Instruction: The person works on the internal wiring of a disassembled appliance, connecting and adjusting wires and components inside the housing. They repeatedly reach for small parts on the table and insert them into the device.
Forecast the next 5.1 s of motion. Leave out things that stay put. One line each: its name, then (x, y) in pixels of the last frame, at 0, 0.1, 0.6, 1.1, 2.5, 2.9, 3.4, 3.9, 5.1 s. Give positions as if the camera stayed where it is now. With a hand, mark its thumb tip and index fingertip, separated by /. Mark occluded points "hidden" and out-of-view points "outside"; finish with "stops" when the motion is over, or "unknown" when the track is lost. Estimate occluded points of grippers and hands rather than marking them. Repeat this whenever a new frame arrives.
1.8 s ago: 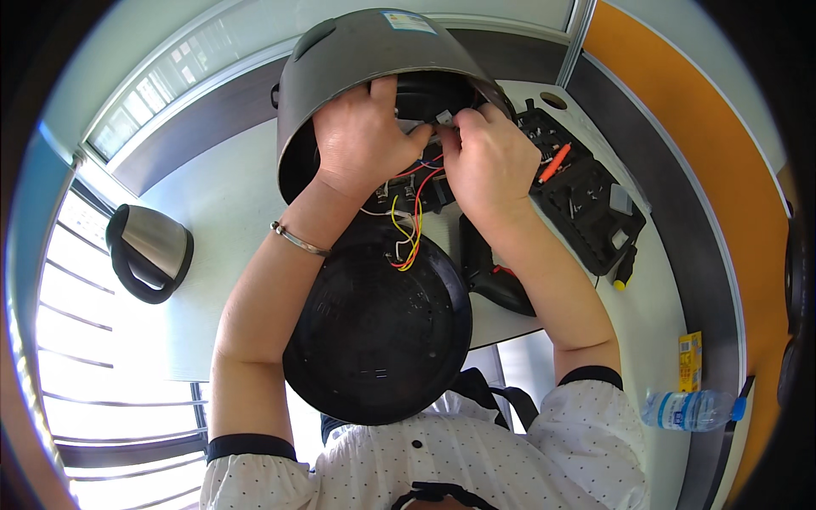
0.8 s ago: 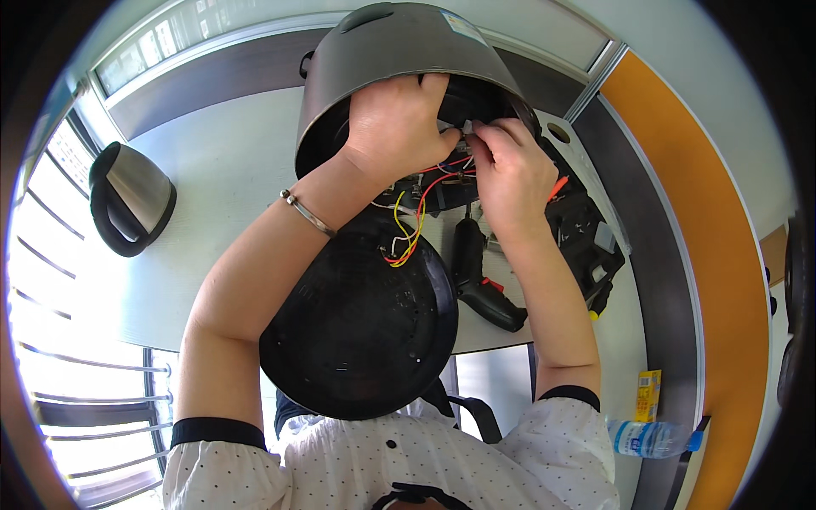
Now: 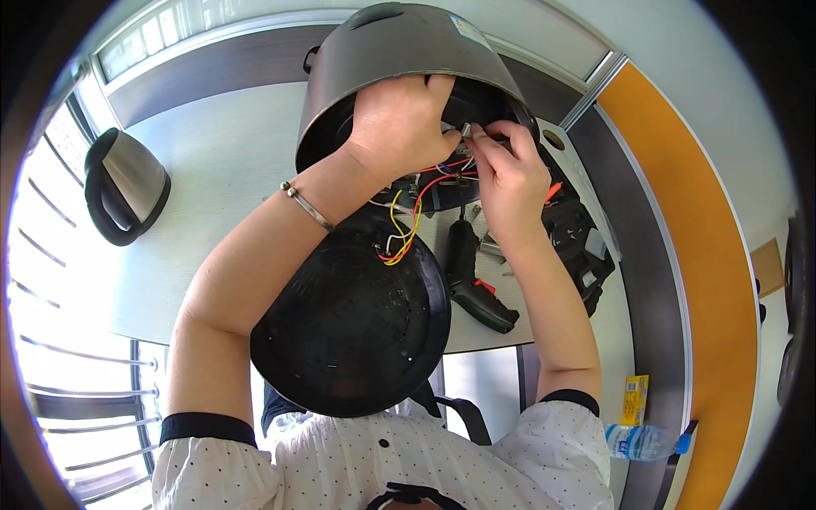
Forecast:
small silver metal bracket: (467, 131) (467, 132) (465, 133) (466, 133) (469, 135) (469, 134) (469, 135) (473, 136) (497, 137)
right hand: (476, 145)/(474, 129) (477, 147)/(473, 129) (472, 148)/(471, 134) (478, 144)/(476, 136) (459, 161)/(461, 130) (463, 161)/(461, 130) (465, 157)/(464, 131) (465, 162)/(463, 132) (490, 147)/(506, 132)

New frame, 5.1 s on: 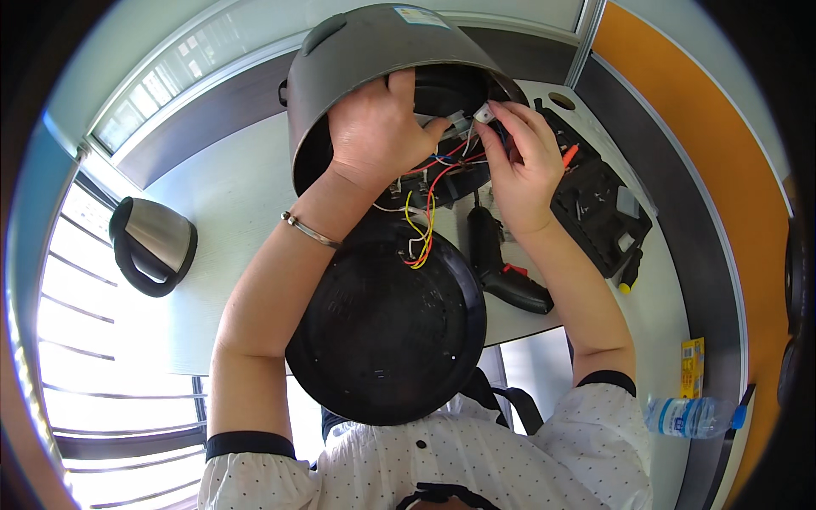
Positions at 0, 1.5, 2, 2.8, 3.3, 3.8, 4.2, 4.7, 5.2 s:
small silver metal bracket: (483, 115) (556, 225) (560, 241) (533, 216) (515, 200) (530, 193) (518, 188) (477, 171) (459, 152)
right hand: (480, 127)/(490, 108) (557, 233)/(553, 217) (554, 248)/(555, 234) (524, 225)/(526, 217) (517, 203)/(515, 197) (537, 187)/(532, 180) (530, 198)/(522, 184) (491, 188)/(484, 172) (464, 180)/(458, 160)

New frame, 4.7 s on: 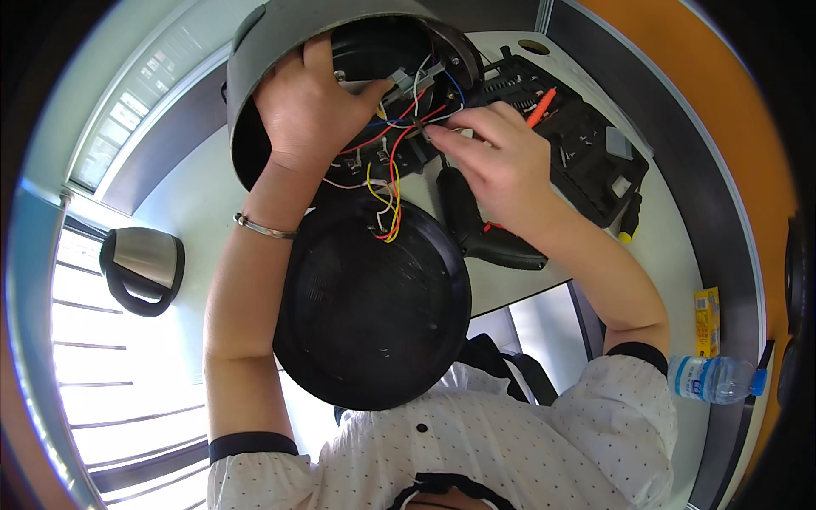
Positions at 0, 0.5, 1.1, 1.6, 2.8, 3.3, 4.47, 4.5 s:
small silver metal bracket: (433, 129) (412, 112) (402, 99) (409, 103) (407, 97) hidden (422, 108) (422, 110)
right hand: (454, 145)/(441, 129) (423, 141)/(411, 121) (410, 138)/(409, 118) (405, 113)/(423, 116) (414, 131)/(415, 126) (401, 119)/(408, 121) (403, 117)/(409, 112) (401, 117)/(407, 112)

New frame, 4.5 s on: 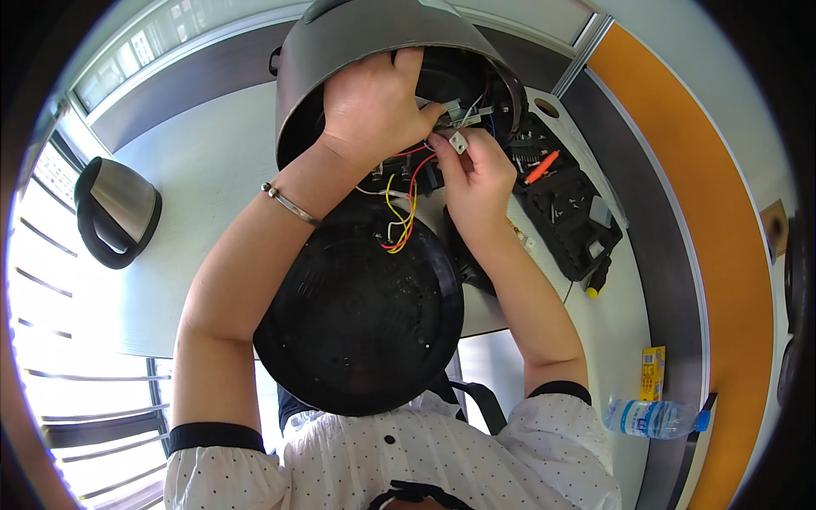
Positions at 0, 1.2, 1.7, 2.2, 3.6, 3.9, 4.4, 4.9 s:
small silver metal bracket: (458, 142) (489, 135) (491, 135) (480, 141) (469, 159) (481, 163) (468, 157) (462, 135)
left hand: (435, 104)/(416, 49) (435, 100)/(419, 45) (435, 102)/(417, 48) (435, 105)/(418, 44) (432, 104)/(417, 40) (432, 102)/(416, 41) (430, 101)/(417, 36) (422, 100)/(403, 31)
right hand: (437, 142)/(444, 140) (498, 124)/(487, 112) (506, 127)/(491, 122) (496, 135)/(482, 132) (476, 170)/(472, 151) (489, 173)/(484, 156) (476, 165)/(476, 151) (481, 137)/(466, 128)

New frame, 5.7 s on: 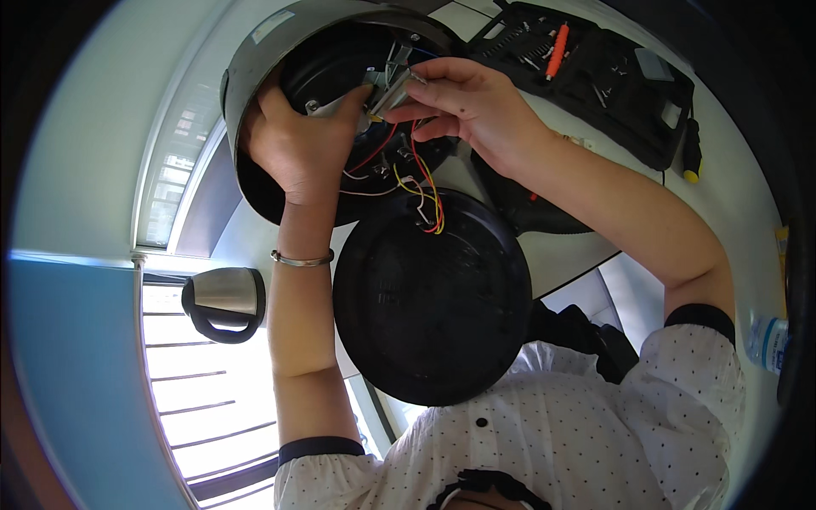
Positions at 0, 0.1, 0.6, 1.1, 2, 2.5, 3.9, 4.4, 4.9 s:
small silver metal bracket: (394, 94) (391, 97) (392, 126) (380, 133) (386, 135) (397, 117) (413, 87) (402, 91) (400, 93)
left hand: (360, 88)/(282, 62) (360, 87)/(282, 62) (361, 87)/(282, 64) (364, 88)/(283, 63) (363, 87)/(286, 62) (366, 87)/(289, 62) (367, 80)/(303, 62) (368, 80)/(311, 63) (368, 80)/(303, 62)
right hand: (413, 81)/(400, 79) (410, 85)/(397, 81) (406, 127)/(394, 117) (394, 144)/(390, 123) (401, 142)/(394, 124) (409, 118)/(398, 108) (415, 70)/(403, 69) (406, 80)/(391, 73) (401, 81)/(402, 55)

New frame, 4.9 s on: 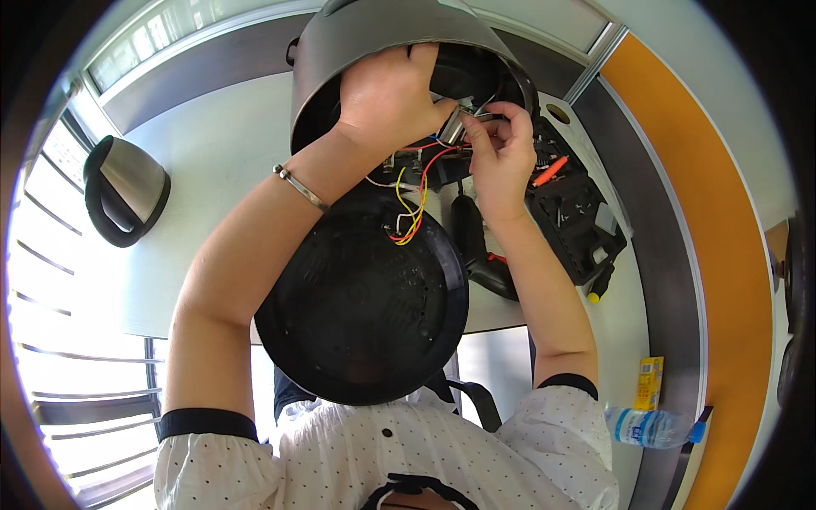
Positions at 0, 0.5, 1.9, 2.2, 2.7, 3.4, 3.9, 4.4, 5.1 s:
small silver metal bracket: (454, 125) (452, 125) (457, 129) (457, 124) (461, 124) (456, 126) (451, 131) (452, 125) (483, 138)
right hand: (465, 119)/(481, 104) (471, 115)/(480, 106) (477, 138)/(471, 123) (473, 121)/(474, 110) (483, 123)/(472, 103) (468, 112)/(474, 101) (462, 136)/(466, 123) (456, 134)/(468, 117) (495, 137)/(496, 124)

